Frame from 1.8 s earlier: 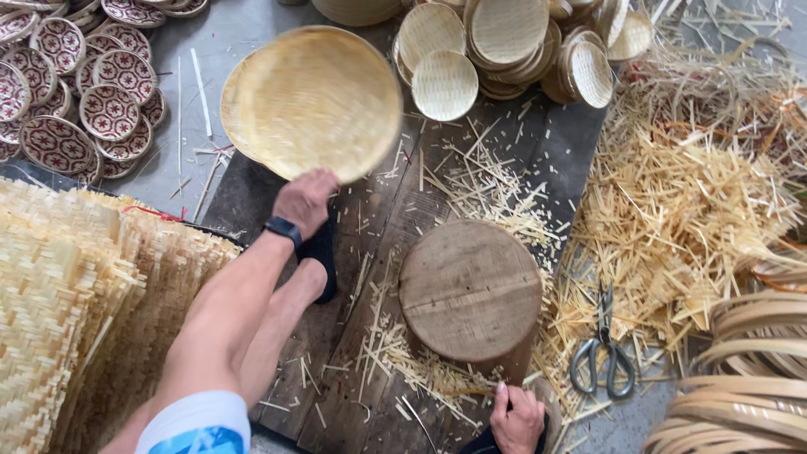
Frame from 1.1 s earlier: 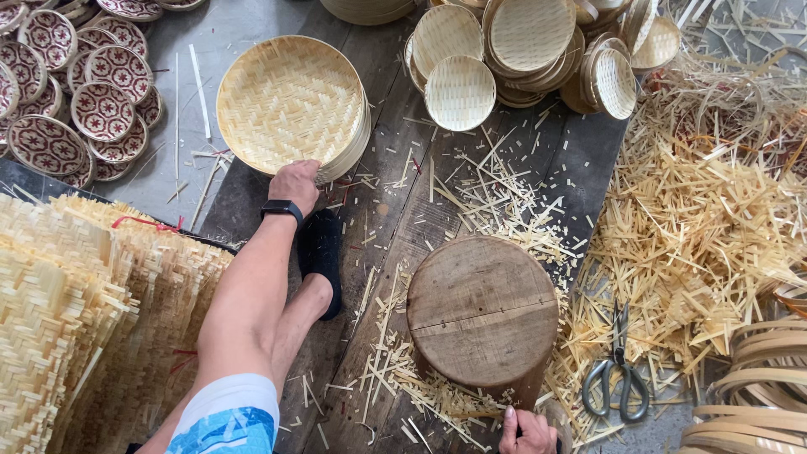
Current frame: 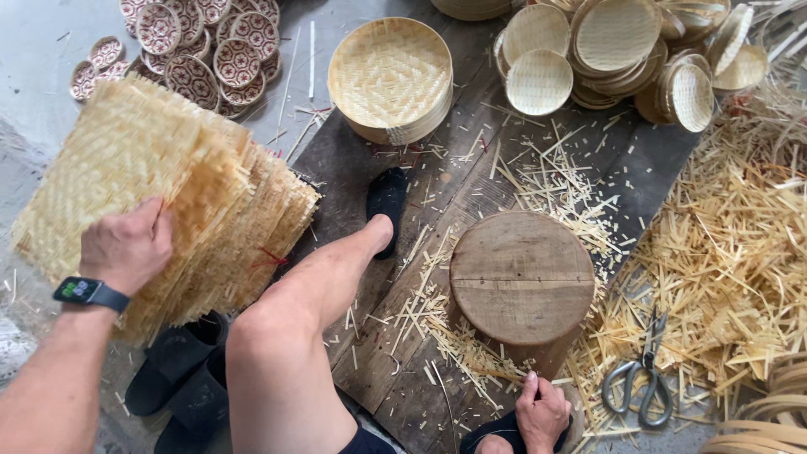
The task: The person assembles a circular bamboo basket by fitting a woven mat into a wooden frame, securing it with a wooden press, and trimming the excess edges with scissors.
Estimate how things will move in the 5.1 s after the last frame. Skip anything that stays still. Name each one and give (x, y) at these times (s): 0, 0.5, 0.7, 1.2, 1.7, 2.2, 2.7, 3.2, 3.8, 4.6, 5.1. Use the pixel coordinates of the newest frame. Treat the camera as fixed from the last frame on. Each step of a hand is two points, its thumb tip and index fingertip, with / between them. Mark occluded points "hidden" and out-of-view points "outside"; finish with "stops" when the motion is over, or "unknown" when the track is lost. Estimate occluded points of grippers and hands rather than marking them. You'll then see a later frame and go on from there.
woven bamboo mat: (111, 177) (142, 180) (147, 181) (151, 180) (157, 174) (162, 33) (543, 292) (541, 279) (586, 308) (543, 281) (543, 288)
left hand: (163, 214)/(159, 213) (256, 212)/(222, 185) (253, 227)/(208, 190) (250, 215)/(225, 191) (237, 182)/(240, 183) (111, 94)/(118, 50) (498, 377)/(518, 371) (459, 261)/(449, 255) (546, 359)/(548, 351) (492, 318)/(512, 273) (507, 340)/(522, 287)
right hand: (531, 376)/(530, 381) (533, 375)/(534, 380) (532, 374)/(533, 378) (532, 375)/(534, 379) (532, 376)/(535, 381) (528, 374)/(530, 379) (590, 336)/(579, 328) (580, 323)/(610, 325) (510, 321)/(531, 296) (518, 323)/(549, 296) outside

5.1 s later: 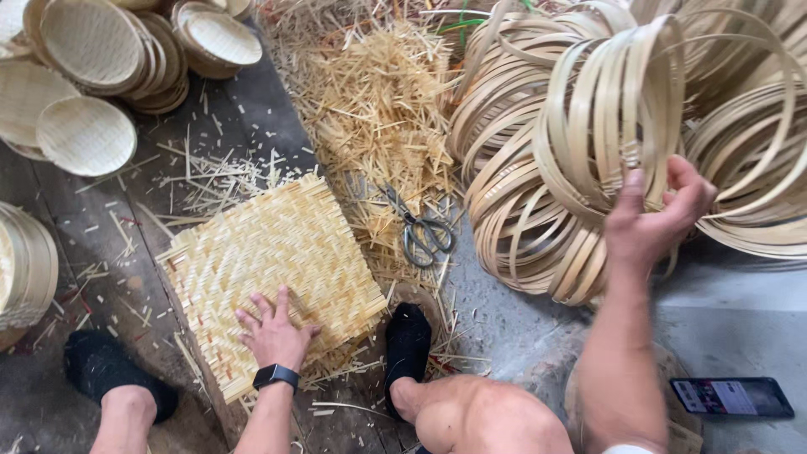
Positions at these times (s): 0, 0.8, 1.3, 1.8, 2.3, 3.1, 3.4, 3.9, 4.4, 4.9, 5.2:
bamboo hoop: hidden (732, 105) (720, 96) (422, 110) (293, 272) (330, 321) (284, 271) (276, 270) (248, 248) (265, 214) (303, 311)
left hand: (320, 327)/(282, 285) (319, 324)/(281, 281) (320, 326)/(282, 284) (289, 288)/(270, 280) (156, 291)/(187, 293) (210, 297)/(229, 315) (160, 304)/(196, 308) (152, 302)/(182, 311) (158, 341)/(207, 348) (213, 319)/(248, 296) (151, 298)/(249, 286)
right hand: (639, 174)/(671, 162) (681, 195)/(688, 176) (664, 170)/(658, 167) (530, 255)/(527, 248) (378, 197)/(366, 185) (334, 215)/(364, 239) (370, 193)/(361, 224) (380, 199)/(363, 229) (368, 221)/(340, 244) (374, 242)/(356, 267) (268, 283)/(271, 245)

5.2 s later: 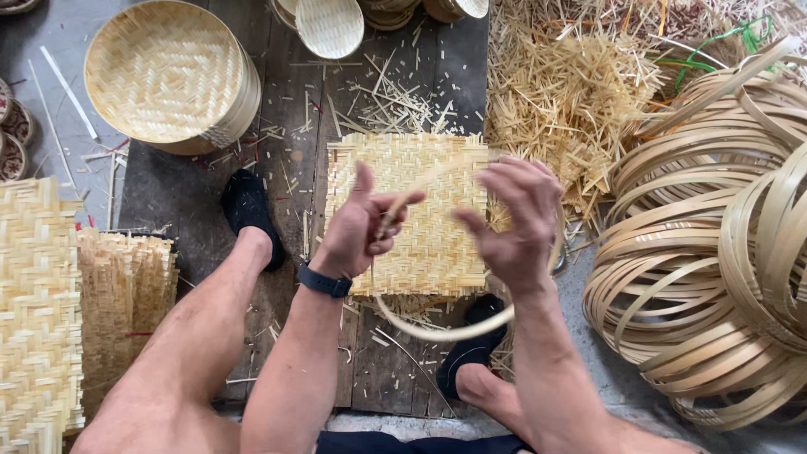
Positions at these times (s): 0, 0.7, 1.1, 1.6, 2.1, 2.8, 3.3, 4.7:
bamboo hoop: (464, 248) (473, 337) (473, 317) (470, 290) (458, 228) (440, 179) (427, 254) (400, 206)
left hand: (352, 169)/(415, 202) (409, 194)/(410, 247) (416, 202)/(421, 246) (418, 214)/(402, 250) (356, 176)/(382, 195) (327, 159)/(345, 178) (360, 175)/(352, 200) (333, 211)/(327, 206)
right hand: (457, 208)/(484, 178) (419, 253)/(424, 246) (425, 234)/(444, 224) (447, 230)/(491, 225) (556, 163)/(525, 173) (547, 172)/(514, 182) (519, 179)/(501, 205) (467, 205)/(472, 194)

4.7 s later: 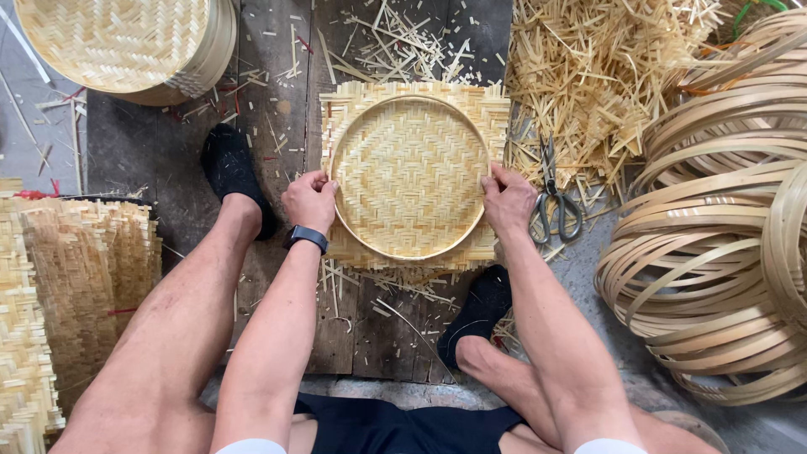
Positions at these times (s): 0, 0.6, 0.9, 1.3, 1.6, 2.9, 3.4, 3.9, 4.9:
woven bamboo mat: (411, 175) (411, 175) (411, 175) (411, 175) (411, 175) (410, 190) (407, 193) (407, 196) (407, 203)
bamboo hoop: (409, 178) (407, 177) (405, 180) (408, 181) (407, 179) (409, 195) (407, 196) (406, 199) (407, 204)
left hand: (332, 182)/(325, 176) (330, 181)/(326, 177) (330, 185)/(323, 177) (334, 184)/(329, 178) (332, 182)/(325, 176) (419, 98)/(408, 115) (420, 96)/(404, 118) (421, 96)/(405, 117) (354, 124)/(358, 152)
right hand: (485, 180)/(492, 166) (488, 181)/(490, 173) (487, 184)/(491, 181) (485, 186)/(490, 182) (485, 185)/(494, 178) (427, 102)/(424, 105) (470, 124)/(462, 159) (463, 118)/(458, 146) (374, 102)/(395, 112)

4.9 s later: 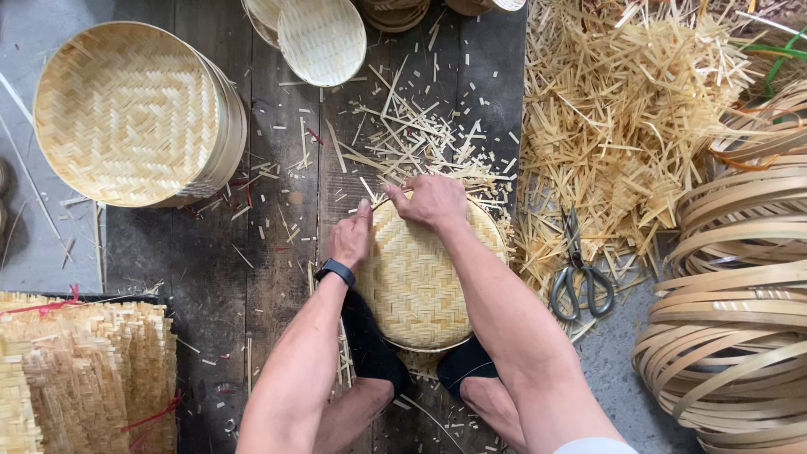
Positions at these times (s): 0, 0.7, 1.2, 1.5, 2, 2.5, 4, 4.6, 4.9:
woven bamboo mat: (422, 270) (407, 219) (410, 255) (410, 265) (424, 275) (431, 278) (420, 279) stops
bamboo hoop: (422, 271) (407, 222) (410, 260) (410, 267) (423, 276) (428, 278) (421, 277) stops
metal scissors: (577, 269) (577, 269) (577, 269) (577, 269) (577, 269) (561, 278) (515, 271) (507, 265) (515, 265)
left hand: (364, 201)/(370, 221) (299, 214)/(299, 225) (330, 240)/(339, 243) (311, 249)/(339, 247) (366, 272)/(348, 252) (479, 265)/(412, 239) (455, 326)/(471, 276) (479, 297)/(432, 257) (472, 315)/(442, 259)
right hand: (383, 185)/(406, 185) (611, 316)/(622, 305) (492, 288)/(501, 274) (513, 255)/(488, 262) (510, 284)/(504, 273) (549, 312)/(573, 296) (519, 276)/(540, 270) (512, 274)/(534, 284) (515, 282)/(545, 296)

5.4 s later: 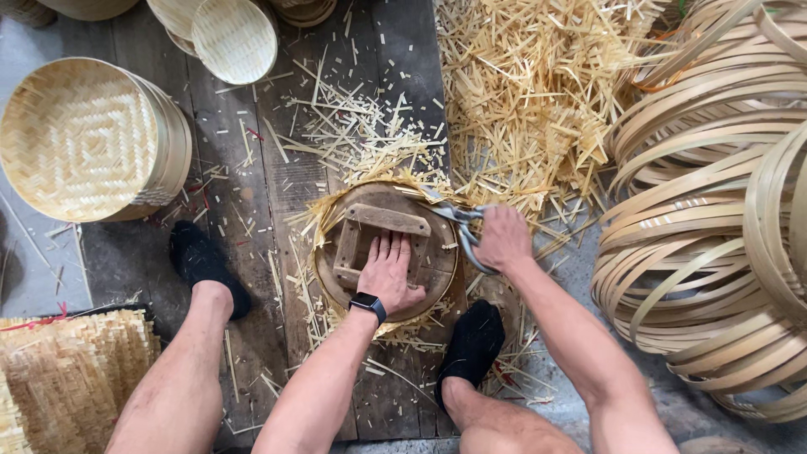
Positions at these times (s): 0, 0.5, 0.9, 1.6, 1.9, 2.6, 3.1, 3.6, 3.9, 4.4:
metal scissors: (459, 218) (453, 217) (464, 219) (448, 218) (471, 230) (440, 211) (446, 214) (450, 215) (475, 225) (472, 223)
left hand: (422, 291)/(402, 233) (404, 304)/(406, 245) (433, 261)/(382, 229) (425, 276)/(391, 230) (415, 296)/(401, 240) (399, 302)/(406, 252) (435, 262)/(391, 232) (431, 283)/(398, 235) (422, 297)/(407, 243) (406, 310)/(410, 254)
right hand: (479, 229)/(491, 220) (460, 223)/(487, 222) (472, 236)/(501, 226) (471, 230)/(479, 220) (484, 234)/(502, 231) (452, 219)/(475, 209) (459, 228)/(477, 210) (469, 223)/(478, 211) (478, 229)/(501, 225) (477, 232)/(502, 224)

